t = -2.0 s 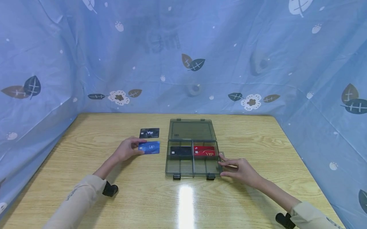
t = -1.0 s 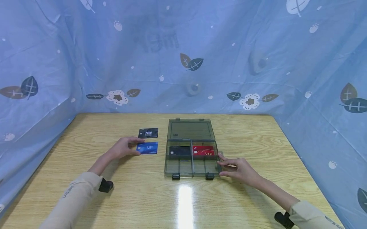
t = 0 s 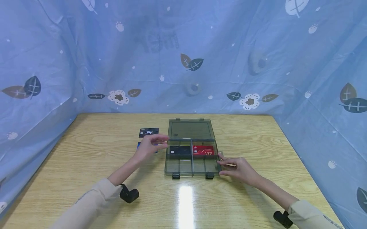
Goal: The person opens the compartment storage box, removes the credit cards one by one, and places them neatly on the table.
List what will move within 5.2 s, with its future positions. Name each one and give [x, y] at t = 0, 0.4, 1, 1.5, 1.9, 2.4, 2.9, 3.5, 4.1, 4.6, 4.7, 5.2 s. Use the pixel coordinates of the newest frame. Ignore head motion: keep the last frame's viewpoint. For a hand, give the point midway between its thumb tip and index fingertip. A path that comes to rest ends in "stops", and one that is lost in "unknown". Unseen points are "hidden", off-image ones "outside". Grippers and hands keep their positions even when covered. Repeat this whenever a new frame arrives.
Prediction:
left hand: [169, 142] [189, 145] [198, 150] [198, 151] [198, 152] [201, 146] [205, 145] [205, 146] [200, 145] [200, 146] [199, 147] [192, 148]

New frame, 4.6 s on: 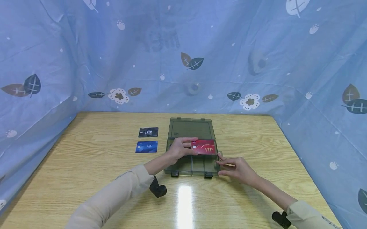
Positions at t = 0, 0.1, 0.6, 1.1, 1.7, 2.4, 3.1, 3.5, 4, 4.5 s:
red VIP card: [204, 147] [203, 148] [197, 148] [185, 150] [172, 155] [155, 161] [140, 168] [133, 172] [135, 168] [139, 165]
left hand: [199, 146] [198, 147] [191, 147] [179, 149] [165, 155] [149, 160] [133, 167] [127, 170] [128, 167] [133, 164]

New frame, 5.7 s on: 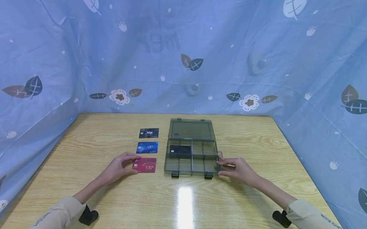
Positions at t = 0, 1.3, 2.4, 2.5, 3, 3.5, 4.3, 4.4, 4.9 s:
plain black card: [180, 150] [180, 150] [180, 150] [180, 150] [180, 150] [180, 150] [198, 153] [198, 153] [200, 150]
translucent gray compartment storage box: [192, 148] [192, 148] [192, 148] [192, 147] [199, 151] [206, 153] stops
left hand: [139, 165] [139, 165] [158, 148] [163, 148] [177, 153] [188, 154] [189, 156] [190, 154] [193, 149]
right hand: [219, 170] [219, 170] [219, 170] [220, 170] [228, 173] [237, 176] stops

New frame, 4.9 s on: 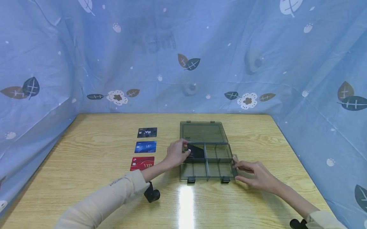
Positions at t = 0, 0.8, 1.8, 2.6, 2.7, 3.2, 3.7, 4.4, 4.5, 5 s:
plain black card: [195, 151] [195, 152] [194, 152] [190, 149] [189, 150] [186, 156] [186, 163] [177, 177] [176, 178] [167, 187]
left hand: [190, 148] [193, 151] [192, 151] [185, 149] [184, 150] [180, 156] [180, 162] [172, 175] [171, 175] [161, 184]

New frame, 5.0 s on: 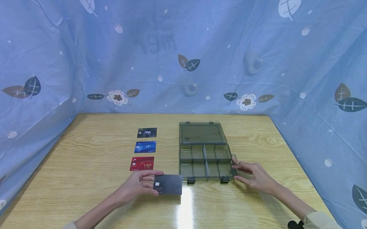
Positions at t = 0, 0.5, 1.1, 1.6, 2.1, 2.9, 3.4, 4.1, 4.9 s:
plain black card: [167, 184] [157, 191] [140, 191] [134, 190] [134, 188] [138, 185] stops
left hand: [161, 183] [149, 191] [134, 189] [127, 189] [127, 187] [131, 185] stops

